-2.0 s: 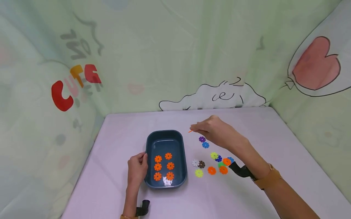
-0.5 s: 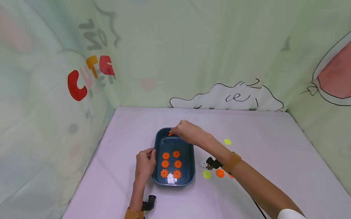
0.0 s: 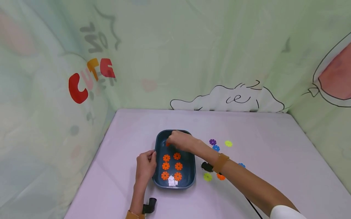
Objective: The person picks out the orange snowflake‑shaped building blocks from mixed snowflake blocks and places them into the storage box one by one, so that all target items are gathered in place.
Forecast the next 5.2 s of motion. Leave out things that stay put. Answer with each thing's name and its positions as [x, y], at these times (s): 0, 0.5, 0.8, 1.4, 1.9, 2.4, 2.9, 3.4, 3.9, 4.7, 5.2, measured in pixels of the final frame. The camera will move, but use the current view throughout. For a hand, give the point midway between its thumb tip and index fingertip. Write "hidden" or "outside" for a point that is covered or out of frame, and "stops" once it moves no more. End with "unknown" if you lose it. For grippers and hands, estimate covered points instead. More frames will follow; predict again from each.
orange snowflake block: [168, 144] [167, 149] [167, 151] stops
right hand: [177, 145] [176, 150] [177, 152] [177, 153] [176, 153] [179, 144] [201, 137] [220, 138] [233, 143] [241, 156] [237, 165]

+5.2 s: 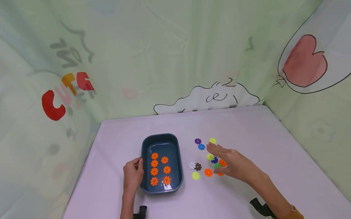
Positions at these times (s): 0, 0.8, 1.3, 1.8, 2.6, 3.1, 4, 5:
orange snowflake block: [208, 173] [208, 173] [208, 173] [209, 173] [211, 173] [206, 158] [193, 131] [165, 147]
right hand: [218, 160] [215, 173] [215, 176] [216, 176] [217, 175] [212, 159] [201, 132] [172, 148]

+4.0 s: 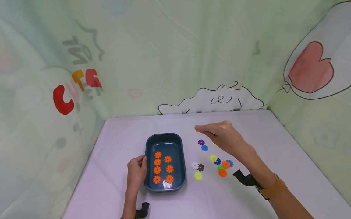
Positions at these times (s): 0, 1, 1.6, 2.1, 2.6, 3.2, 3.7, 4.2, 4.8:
orange snowflake block: [198, 131] [168, 146] [167, 151] stops
right hand: [206, 133] [176, 148] [172, 151] [172, 152] [172, 152] [173, 152] [179, 154] [215, 146] [227, 157]

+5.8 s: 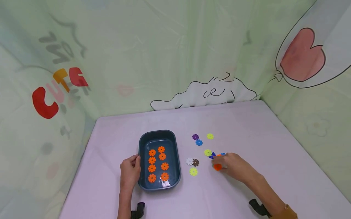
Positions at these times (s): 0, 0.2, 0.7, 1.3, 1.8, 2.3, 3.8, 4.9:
orange snowflake block: [218, 167] [218, 167] [219, 166] [220, 163] [208, 153] [196, 146] [158, 139] [153, 141]
right hand: [225, 169] [225, 170] [225, 168] [224, 167] [214, 157] [202, 149] [166, 139] [160, 141]

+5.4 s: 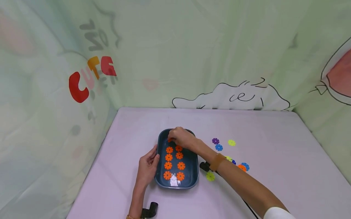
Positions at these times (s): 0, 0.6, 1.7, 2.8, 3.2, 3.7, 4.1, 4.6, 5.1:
orange snowflake block: [242, 168] [242, 168] [242, 168] [242, 168] [242, 168] [242, 168] [242, 168] [242, 167] [240, 157]
right hand: [177, 140] [178, 141] [181, 144] [230, 151] [242, 162] [251, 170] [251, 171] [250, 170] [248, 161]

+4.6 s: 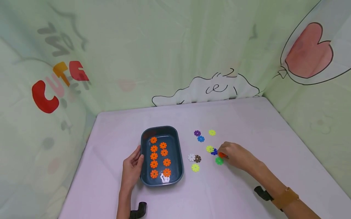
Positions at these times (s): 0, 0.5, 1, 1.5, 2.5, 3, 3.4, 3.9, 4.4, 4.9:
orange snowflake block: [222, 155] [220, 145] [210, 137] [197, 131] [172, 128] [164, 130] [162, 133] [161, 135] [161, 136] [161, 139]
right hand: [229, 156] [226, 147] [217, 139] [204, 134] [179, 130] [171, 132] [168, 135] [167, 137] stops

